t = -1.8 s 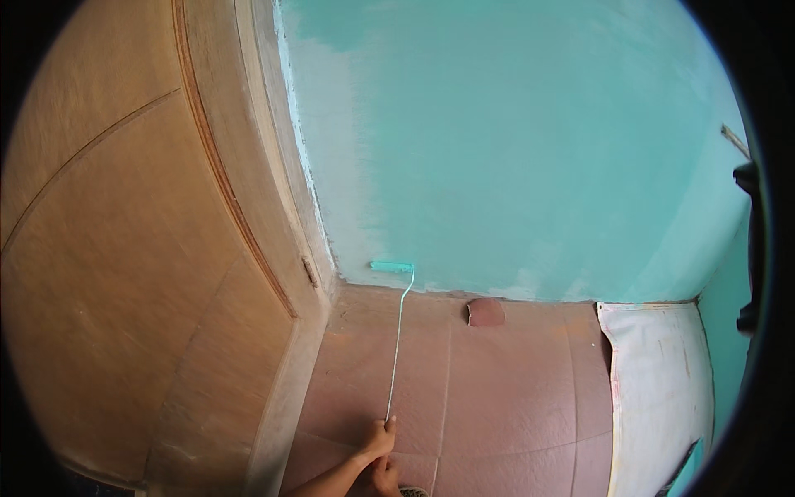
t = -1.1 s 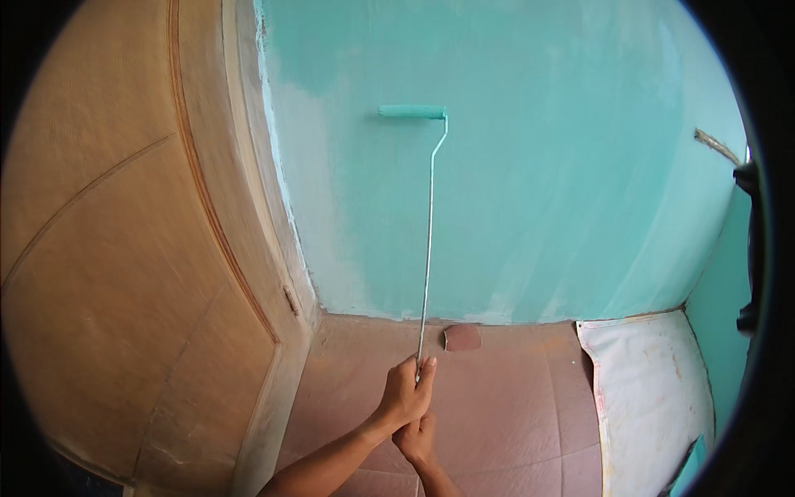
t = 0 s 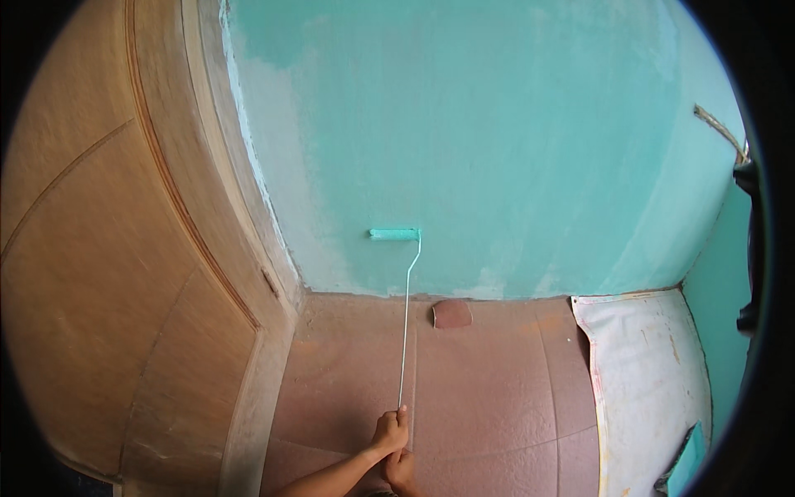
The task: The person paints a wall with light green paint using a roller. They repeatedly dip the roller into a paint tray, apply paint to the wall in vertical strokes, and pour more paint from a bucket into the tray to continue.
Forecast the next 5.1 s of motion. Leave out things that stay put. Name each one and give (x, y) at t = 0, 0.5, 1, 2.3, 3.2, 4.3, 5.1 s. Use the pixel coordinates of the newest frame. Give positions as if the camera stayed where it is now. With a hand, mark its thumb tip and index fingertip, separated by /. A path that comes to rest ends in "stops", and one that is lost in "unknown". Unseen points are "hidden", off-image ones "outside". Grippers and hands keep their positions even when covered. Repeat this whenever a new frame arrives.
long-handled paint roller: (406, 317) (406, 343) (407, 341) (445, 250) (424, 355) (484, 154) (460, 297)
left hand: (405, 406)/(401, 426) (404, 422)/(402, 440) (406, 422)/(404, 441) (444, 359)/(438, 383) (424, 427)/(419, 447) (490, 255)/(478, 295) (458, 389)/(450, 412)
right hand: (395, 442)/(385, 458) (395, 460)/(391, 463) (396, 452)/(388, 461) (431, 401)/(418, 421) (407, 456)/(403, 465) (484, 319)/(465, 353) (443, 426)/(429, 446)

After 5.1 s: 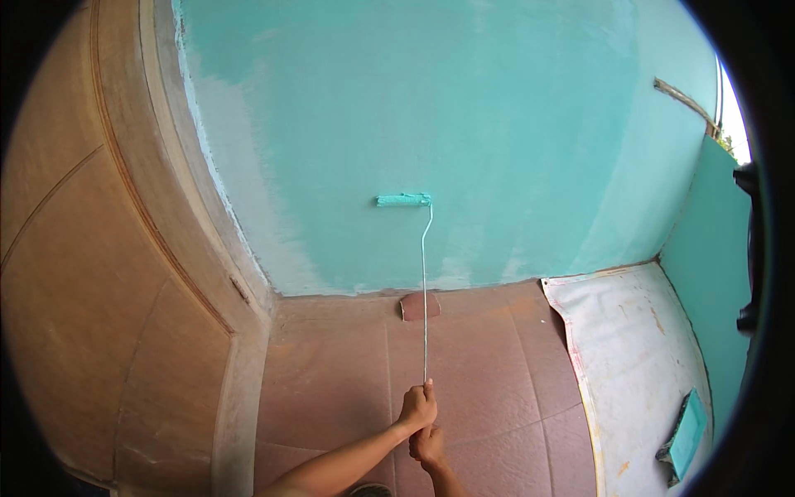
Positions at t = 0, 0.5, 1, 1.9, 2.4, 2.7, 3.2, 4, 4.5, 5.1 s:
long-handled paint roller: (425, 288) (418, 336) (421, 331) (482, 128) (479, 139) (469, 177) (448, 310) (441, 349) (444, 358) (443, 342)
left hand: (432, 378)/(428, 402) (426, 410)/(424, 430) (427, 406)/(424, 425) (532, 229)/(507, 203) (527, 298)/(475, 277) (512, 327)/(467, 314) (477, 429)/(451, 418) (463, 453)/(446, 444) stops
right hand: (423, 416)/(412, 437) (421, 443)/(408, 464) (420, 440)/(406, 455) (483, 300)/(483, 289) (473, 305)/(471, 310) (464, 337)/(463, 338) (443, 435)/(444, 439) (434, 461)/(437, 468) stops

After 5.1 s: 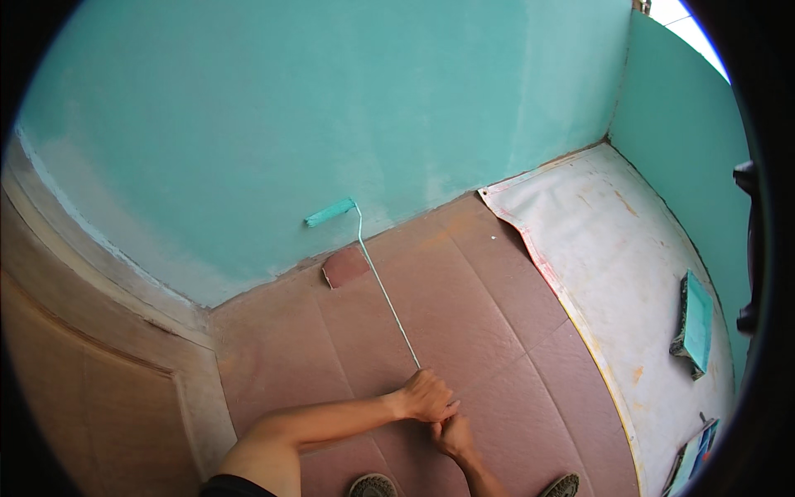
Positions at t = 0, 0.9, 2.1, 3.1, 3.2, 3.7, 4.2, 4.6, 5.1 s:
long-handled paint roller: (386, 296) (296, 14) (409, 288) (421, 277) (430, 250) (405, 23) (380, 46) (414, 206) (420, 277)
left hand: (455, 407)/(435, 402) (419, 199)/(371, 196) (468, 389)/(451, 385) (481, 387)/(465, 381) (487, 374)/(471, 368) (493, 222)/(468, 222) (463, 208)/(442, 205) (482, 337)/(466, 330) (478, 381)/(462, 375)
right hand: (432, 424)/(438, 429) (376, 240)/(390, 246) (445, 405)/(449, 409) (458, 400)/(461, 398) (463, 387)/(465, 385) (466, 255)/(465, 255) (450, 233)/(453, 239) (463, 355)/(468, 355) (461, 396)/(464, 395)

